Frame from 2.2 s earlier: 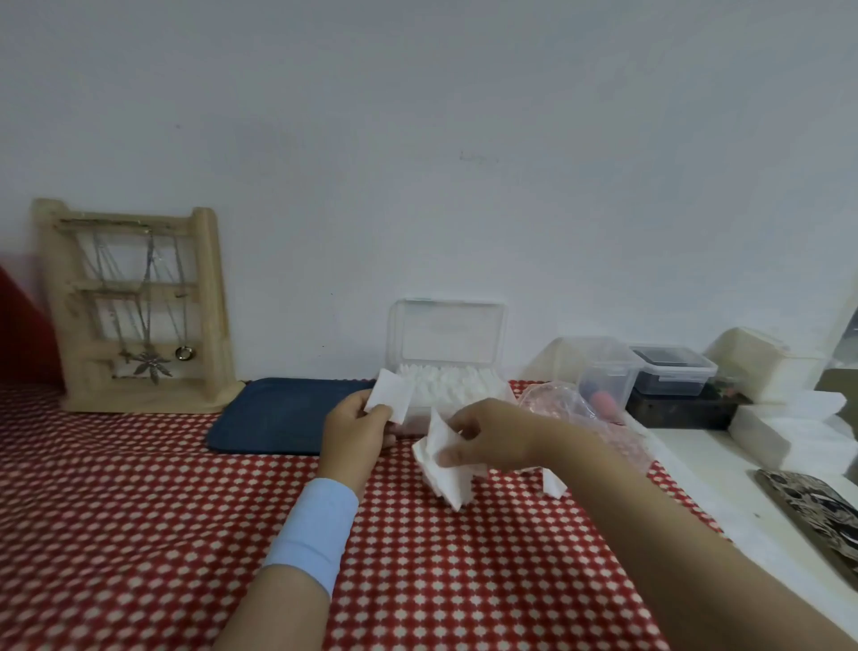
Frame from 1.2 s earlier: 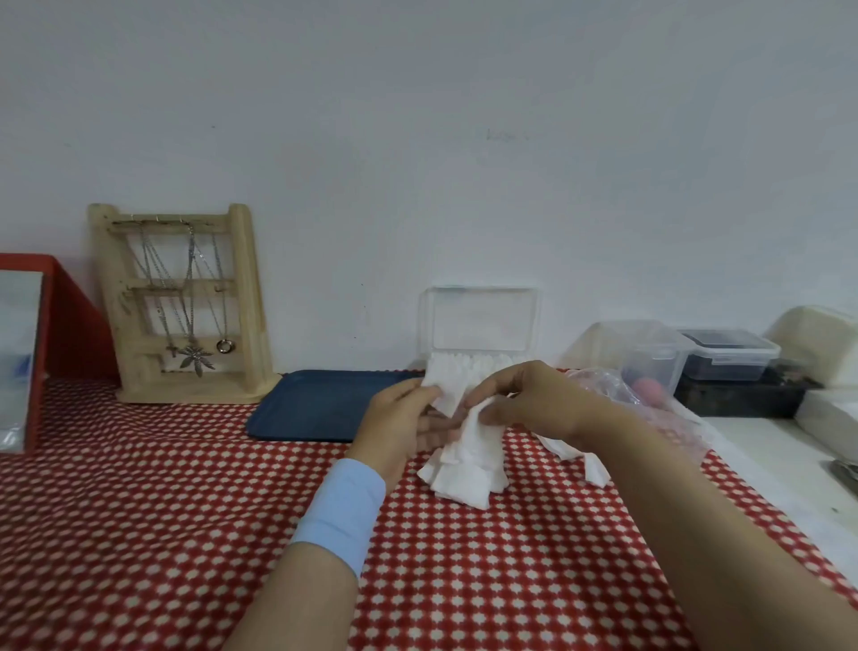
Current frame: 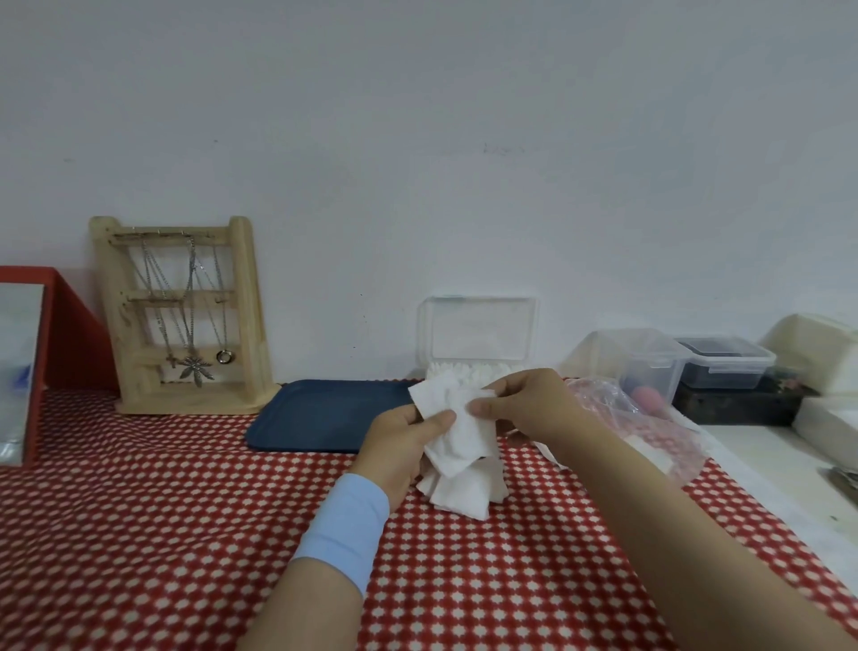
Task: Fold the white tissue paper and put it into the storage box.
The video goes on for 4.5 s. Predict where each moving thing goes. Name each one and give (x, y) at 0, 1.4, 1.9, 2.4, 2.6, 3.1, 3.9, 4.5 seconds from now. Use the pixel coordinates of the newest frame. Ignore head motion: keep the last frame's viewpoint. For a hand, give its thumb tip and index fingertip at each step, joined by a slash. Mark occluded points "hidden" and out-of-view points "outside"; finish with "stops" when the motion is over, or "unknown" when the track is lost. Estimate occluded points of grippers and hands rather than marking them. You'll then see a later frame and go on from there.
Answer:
stack of white tissue squares: (442, 409) (456, 416) (464, 430) (431, 412) (422, 410) (465, 426) (397, 404) (448, 427)
left hand: (449, 415)/(454, 410) (437, 406)/(448, 409) (459, 415)/(467, 422) (422, 416)/(430, 408) (405, 404)/(417, 410) (456, 410)/(465, 414) (402, 417)/(400, 399) (434, 411)/(446, 418)
right hand: (470, 407)/(481, 409) (480, 410)/(490, 411) (464, 426)/(466, 410) (473, 438)/(470, 422) (480, 475)/(481, 461) (469, 406)/(468, 406) (444, 467)/(447, 449) (464, 403)/(462, 400)

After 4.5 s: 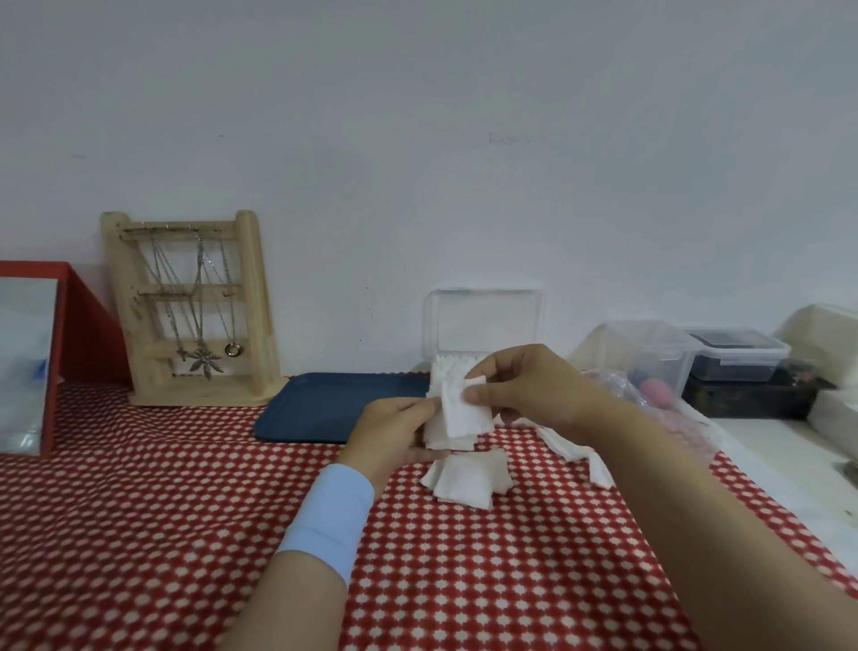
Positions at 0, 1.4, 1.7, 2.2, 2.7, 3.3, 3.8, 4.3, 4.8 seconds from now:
stack of white tissue squares: (452, 419) (417, 400) (436, 405) (428, 403) (449, 410) (456, 400) (458, 407) (420, 401) (448, 412)
loose white tissue squares: (468, 478) (460, 464) (480, 471) (480, 471) (480, 471) (480, 471) (480, 471) (481, 473) (475, 400)
left hand: (439, 402)/(451, 409) (408, 397)/(414, 394) (427, 384)/(440, 390) (425, 399)/(429, 398) (436, 382)/(451, 395) (434, 389)/(444, 399) (438, 378)/(455, 394) (419, 404)/(418, 392) (442, 404)/(444, 404)
right hand: (467, 394)/(466, 392) (461, 468)/(440, 434) (461, 430)/(452, 400) (477, 406)/(477, 398) (450, 411)/(458, 389) (458, 390)/(458, 384) (449, 402)/(468, 390) (477, 477)/(465, 446) (470, 408)/(478, 408)

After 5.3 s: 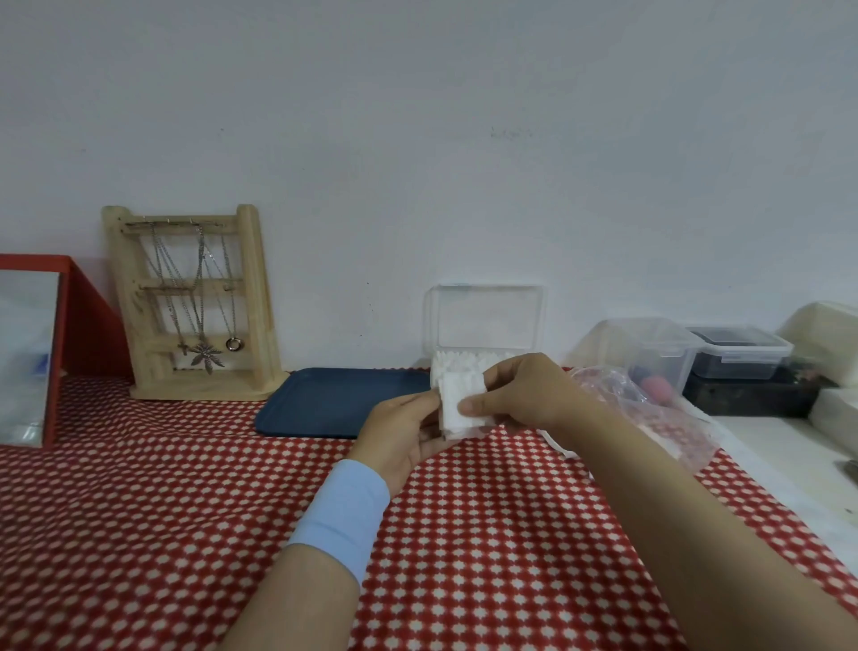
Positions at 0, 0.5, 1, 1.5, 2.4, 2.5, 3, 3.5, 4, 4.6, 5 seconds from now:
stack of white tissue squares: (464, 404) (468, 405) (461, 407) (474, 409) (539, 349) (536, 358) (509, 362) hidden hidden hidden hidden
left hand: (450, 391)/(464, 397) (449, 386)/(463, 395) (456, 405)/(462, 399) (471, 413)/(463, 394) (519, 380)/(505, 389) (517, 379)/(504, 385) (503, 376)/(502, 384) (502, 379)/(502, 361) (498, 370)/(497, 355) (543, 410)/(551, 418) (571, 447)/(583, 444)
right hand: (458, 410)/(473, 404) (464, 390)/(483, 386) (469, 384)/(469, 377) (476, 392)/(467, 389) (539, 346)/(545, 356) (535, 357)/(550, 367) (515, 381)/(539, 360) (516, 365)/(539, 386) (536, 331)/(539, 346) (588, 399)/(562, 418) (622, 467)/(579, 453)

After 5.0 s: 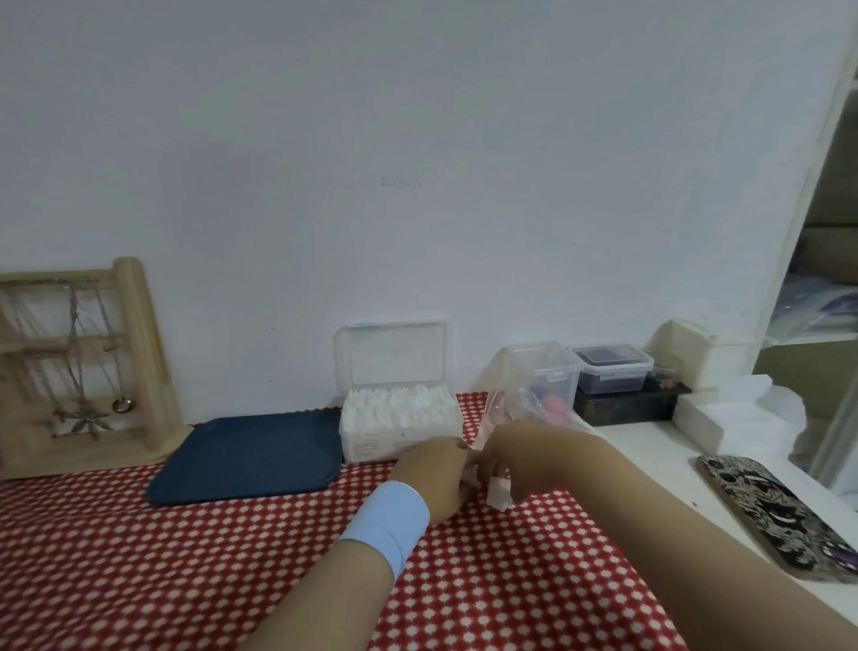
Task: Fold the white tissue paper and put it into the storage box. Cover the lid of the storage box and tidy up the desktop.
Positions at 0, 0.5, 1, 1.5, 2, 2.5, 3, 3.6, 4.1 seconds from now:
small bunch of white tissue squares: (483, 481) (459, 434) (422, 444) (395, 460) (409, 447) (414, 447) (401, 441) (409, 445) (413, 449)
left hand: (472, 478)/(484, 472) (412, 473)/(432, 470) (404, 445)/(413, 444) (388, 463)/(393, 446) (382, 446)/(386, 442) (389, 439)/(403, 439) (378, 437)/(386, 438) (381, 432)/(397, 438) (398, 456)/(398, 442)
right hand: (515, 493)/(480, 482) (458, 429)/(454, 432) (414, 430)/(410, 439) (428, 475)/(430, 465) (409, 443)/(407, 438) (396, 447)/(403, 431) (401, 432)/(416, 437) (401, 435)/(411, 438) (412, 442)/(404, 419)

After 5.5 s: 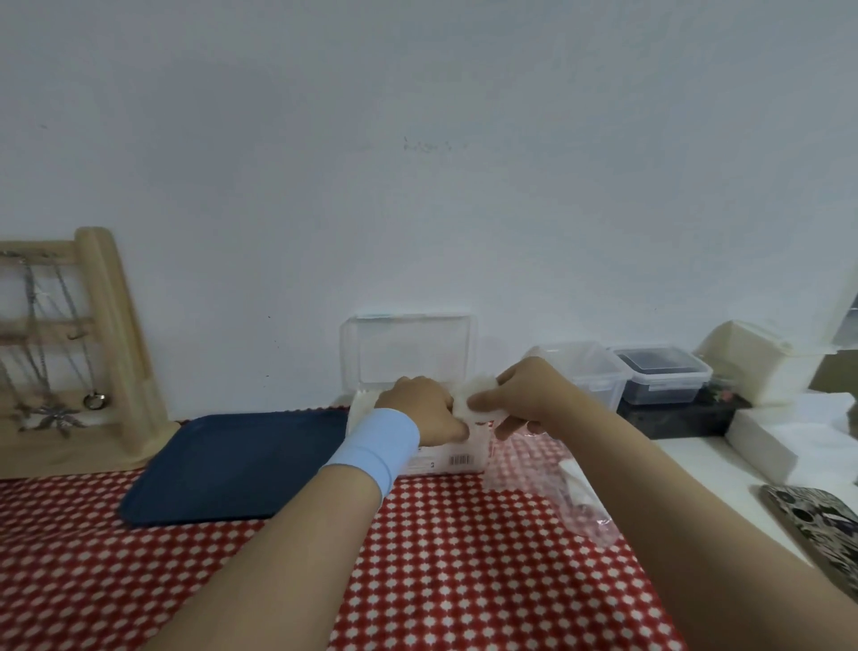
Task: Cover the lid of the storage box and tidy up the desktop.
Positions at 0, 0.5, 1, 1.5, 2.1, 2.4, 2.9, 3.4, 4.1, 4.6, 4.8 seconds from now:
small bunch of white tissue squares: (480, 400) (454, 415) hidden hidden hidden hidden hidden hidden hidden hidden hidden
clear storage box with hinged lid: (414, 395) (414, 395) (414, 395) (414, 395) (414, 395) (416, 397) (418, 430) stops
clear plastic bag with tissues: (554, 481) (554, 481) (554, 481) (554, 481) (554, 481) (554, 481) (554, 481) (554, 481) (554, 486) (510, 479) (343, 492)
left hand: (461, 431)/(448, 434) (448, 433)/(450, 426) (454, 424)/(457, 425) (407, 411)/(403, 383) (414, 404)/(409, 379) (339, 354)/(338, 335) (399, 419)/(396, 387) (397, 436)/(404, 400) (442, 401)/(439, 375) (443, 395)/(430, 365) (364, 374)/(375, 377)
right hand: (473, 408)/(491, 413) (475, 428)/(484, 410) (464, 423)/(482, 431) (452, 388)/(461, 388) (427, 415)/(427, 394) (470, 356)/(482, 322) (462, 434)/(441, 386) (440, 435)/(425, 396) (531, 413)/(492, 411) (484, 342)/(476, 348) (423, 364)/(434, 353)

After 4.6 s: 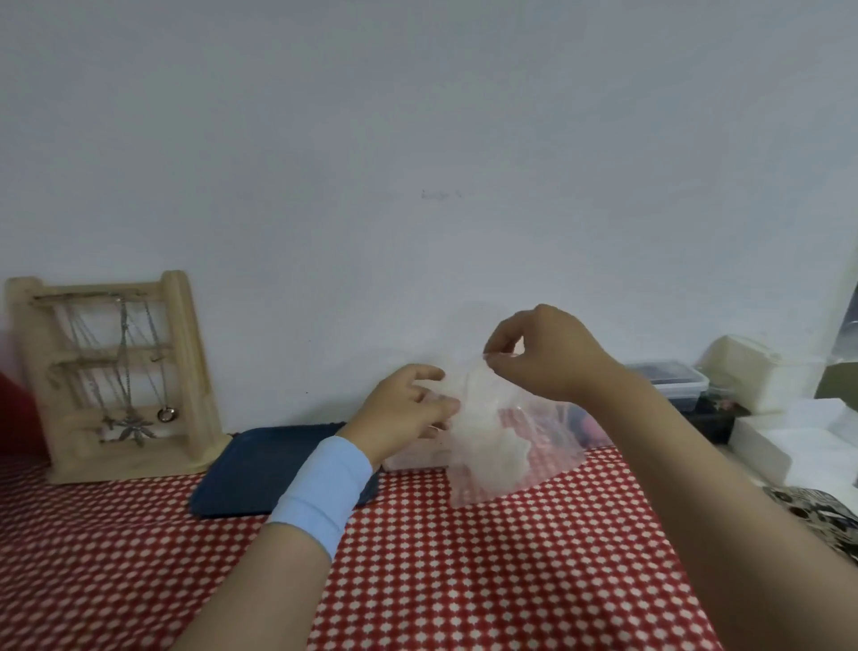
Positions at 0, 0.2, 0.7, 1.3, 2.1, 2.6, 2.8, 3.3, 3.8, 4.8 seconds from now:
clear plastic bag with tissues: (503, 436) (368, 438) (213, 440) (203, 436) (218, 389) (184, 392) (169, 394) (142, 401) (69, 424) (177, 444)
left hand: (459, 400)/(448, 377) (393, 384)/(402, 386) (298, 393)/(311, 397) (370, 424)/(356, 393) (286, 378)/(301, 390) (269, 384)/(257, 353) (261, 384)/(259, 341) (289, 440)/(293, 404) (243, 406)/(241, 384) (275, 462)/(278, 430)
right hand: (492, 355)/(485, 359) (442, 374)/(451, 365) (390, 407)/(403, 398) (375, 389)/(371, 399) (383, 376)/(417, 352) (401, 371)/(385, 361) (403, 382)/(389, 355) (365, 411)/(355, 379) (351, 387)/(344, 390) (317, 439)/(315, 416)

